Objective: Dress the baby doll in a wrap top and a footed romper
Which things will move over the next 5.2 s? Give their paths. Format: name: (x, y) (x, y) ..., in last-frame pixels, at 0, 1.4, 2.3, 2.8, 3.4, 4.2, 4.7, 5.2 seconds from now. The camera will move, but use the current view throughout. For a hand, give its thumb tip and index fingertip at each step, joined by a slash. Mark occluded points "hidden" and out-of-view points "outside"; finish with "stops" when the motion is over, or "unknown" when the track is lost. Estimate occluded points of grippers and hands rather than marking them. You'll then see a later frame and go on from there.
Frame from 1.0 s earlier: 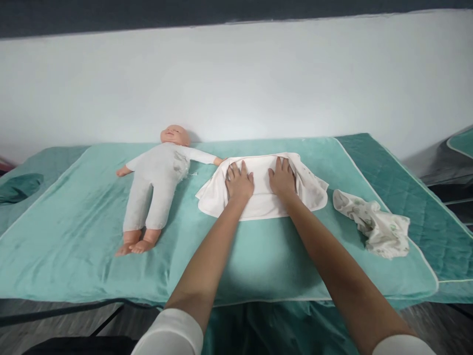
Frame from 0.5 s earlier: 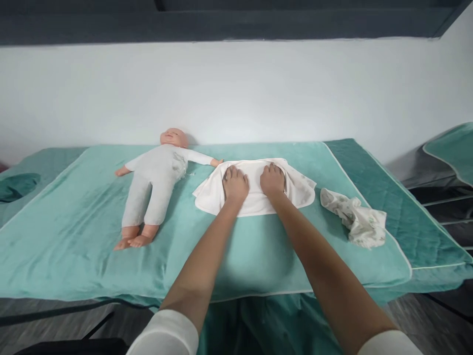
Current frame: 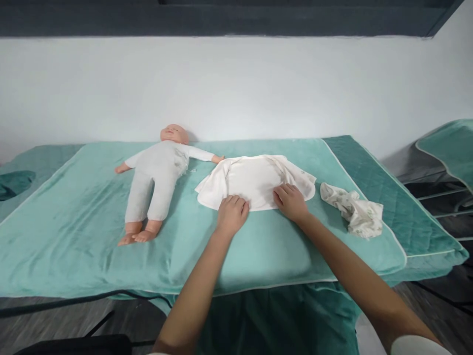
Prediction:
white printed wrap top: (256, 181) (262, 183) (261, 183) (255, 185) (263, 183) (255, 185) (261, 180) (268, 184)
left hand: (248, 201)/(245, 207) (243, 197)/(239, 208) (226, 192)/(230, 200) (204, 190)/(203, 188) (209, 191)/(210, 191) (207, 192)/(209, 186) (209, 201)/(218, 190) (235, 206)/(242, 199)
right hand: (274, 192)/(274, 194) (316, 176)/(319, 171) (311, 178)/(307, 175) (287, 171)/(283, 165) (230, 175)/(230, 168) (275, 161)/(273, 158) (246, 190)/(243, 186) (235, 173)/(241, 168)

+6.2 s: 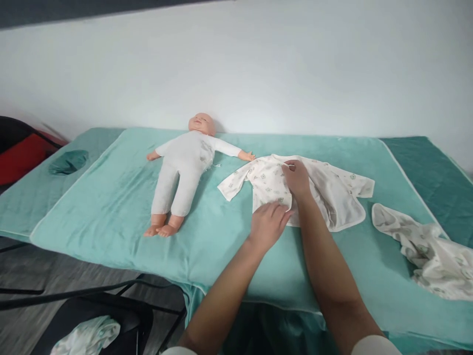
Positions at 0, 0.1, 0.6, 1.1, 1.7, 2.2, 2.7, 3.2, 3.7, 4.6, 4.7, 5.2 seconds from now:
baby doll: (189, 154) (189, 154) (189, 154) (189, 154) (189, 154) (188, 154) (233, 152) (289, 175) (294, 170) (308, 175) (308, 174) (304, 172)
white printed wrap top: (309, 191) (309, 191) (300, 190) (300, 191) (288, 194) (288, 194) (288, 194) (288, 194) (259, 198) (266, 197) stops
left hand: (291, 212)/(287, 211) (274, 204)/(272, 205) (247, 210)/(248, 208) (252, 210)/(251, 218) (162, 185)/(164, 179) (169, 164)/(180, 169) (217, 169)/(220, 162) unknown
right hand: (284, 166)/(284, 165) (281, 164)/(282, 159) (256, 179)/(253, 168) (256, 180)/(255, 168) (248, 159)/(254, 158) (201, 134)/(213, 133) (239, 117)/(251, 113) (290, 146)/(296, 133) (247, 167)/(249, 160) (257, 172)/(263, 166) stops

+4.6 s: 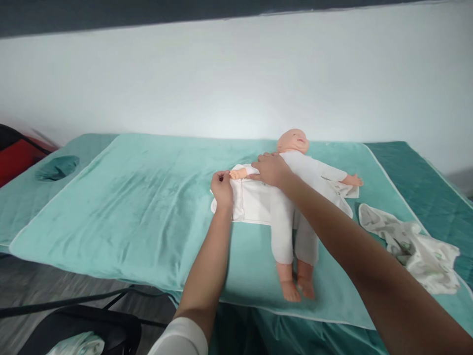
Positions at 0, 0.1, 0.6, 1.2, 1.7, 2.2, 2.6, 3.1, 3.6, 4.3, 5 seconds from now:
baby doll: (298, 177) (298, 177) (294, 175) (295, 178) (284, 178) (278, 182) stops
white printed wrap top: (259, 200) (259, 201) (259, 202) (258, 196) (256, 199) (251, 196) (264, 198) (255, 189) (254, 189) (259, 188) (302, 198)
left hand: (227, 172)/(228, 174) (228, 172)/(228, 174) (247, 175)/(247, 178) (239, 174)/(240, 174) (263, 154)/(262, 158) (270, 167)/(271, 168) (264, 167)/(267, 162) (214, 192)/(214, 176) (199, 197)/(204, 183) (247, 199)/(247, 212) (285, 162)/(284, 156)
right hand: (249, 175)/(256, 170) (249, 176)/(256, 171) (249, 175)/(254, 171) (325, 160)/(321, 164) (302, 169)/(304, 159) (297, 175)/(293, 164) (298, 175)/(293, 165) (297, 174)/(293, 166) (296, 173)/(292, 166) (329, 170)/(332, 167) (343, 168)/(345, 165)

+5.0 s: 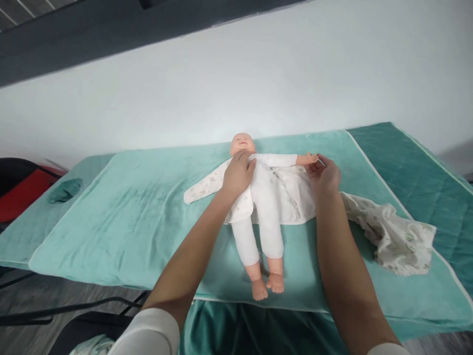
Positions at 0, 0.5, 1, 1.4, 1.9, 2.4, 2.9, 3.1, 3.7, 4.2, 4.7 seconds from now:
baby doll: (253, 182) (251, 177) (244, 177) (242, 177) (249, 185) stops
white printed wrap top: (287, 193) (292, 193) (288, 196) (291, 188) (255, 191) (246, 188) (245, 185) (245, 187) (242, 189) (237, 189) (239, 190)
left hand: (254, 161)/(256, 155) (283, 163)/(289, 157) (271, 162)/(280, 157) (270, 170)/(274, 167) (259, 155)/(264, 155) (236, 157)/(241, 156) (217, 192)/(220, 193) (224, 208)/(225, 220) (220, 192)/(220, 187) (220, 195)/(220, 186) (217, 194)/(218, 190)
right hand: (318, 159)/(319, 155) (312, 157)/(313, 155) (293, 171)/(301, 175) (317, 150)/(324, 159) (276, 182)/(267, 156) (258, 212)/(254, 195) (266, 191)/(263, 194) (270, 180)/(273, 189) (274, 193)/(280, 204) (259, 215)/(259, 200) (263, 203)/(262, 200)

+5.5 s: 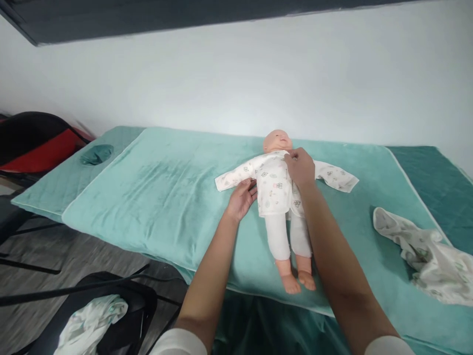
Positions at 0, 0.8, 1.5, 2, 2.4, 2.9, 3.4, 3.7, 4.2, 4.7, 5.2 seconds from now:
baby doll: (280, 182) (286, 184) (291, 178) (294, 193) stops
white printed wrap top: (278, 183) (286, 185) (285, 180) (288, 181) (289, 181) (289, 181) (301, 181) (317, 189) (325, 192) stops
left hand: (252, 181)/(253, 180) (258, 179)/(261, 182) (261, 170)/(264, 171) (241, 169)/(251, 168) (258, 172)/(263, 170) (275, 205)/(270, 190) (240, 193)/(243, 201) (237, 197)/(230, 198) (256, 210)/(263, 209) (256, 210)/(261, 215) (262, 215)/(267, 210)
right hand: (286, 156)/(290, 159) (312, 176)/(310, 180) (317, 173)/(318, 177) (346, 184)/(361, 180) (351, 191)/(367, 187) (383, 236)/(397, 222) (315, 203)/(314, 201) (357, 213)/(360, 212) (318, 224)/(311, 218) (344, 239)/(347, 224) (412, 269)/(405, 258)

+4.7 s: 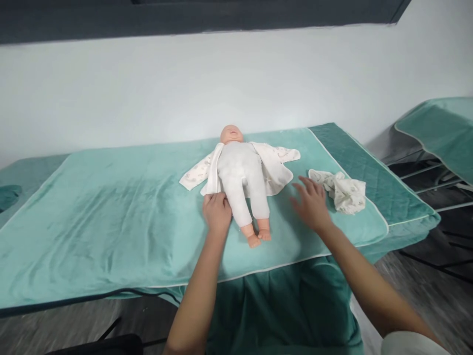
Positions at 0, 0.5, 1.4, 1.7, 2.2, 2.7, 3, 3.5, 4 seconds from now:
white printed footed romper: (343, 191) (338, 188) (237, 226) (243, 219) (249, 217) (243, 219) (252, 211) (262, 216) (266, 245)
left hand: (223, 200)/(228, 202) (228, 201)/(231, 195) (206, 173)/(206, 166) (227, 185)/(229, 184) (252, 191)/(251, 190) (237, 182)/(242, 173) (256, 211)/(255, 191) (253, 196)/(257, 189) (265, 228)/(261, 225)
right hand: (293, 197)/(292, 186) (333, 200)/(330, 196) (239, 207)/(231, 187) (248, 162)/(250, 165) (246, 152)/(242, 161) (246, 184)/(237, 187) (262, 158)/(246, 168) (256, 181)/(249, 182) (267, 230)/(264, 232)

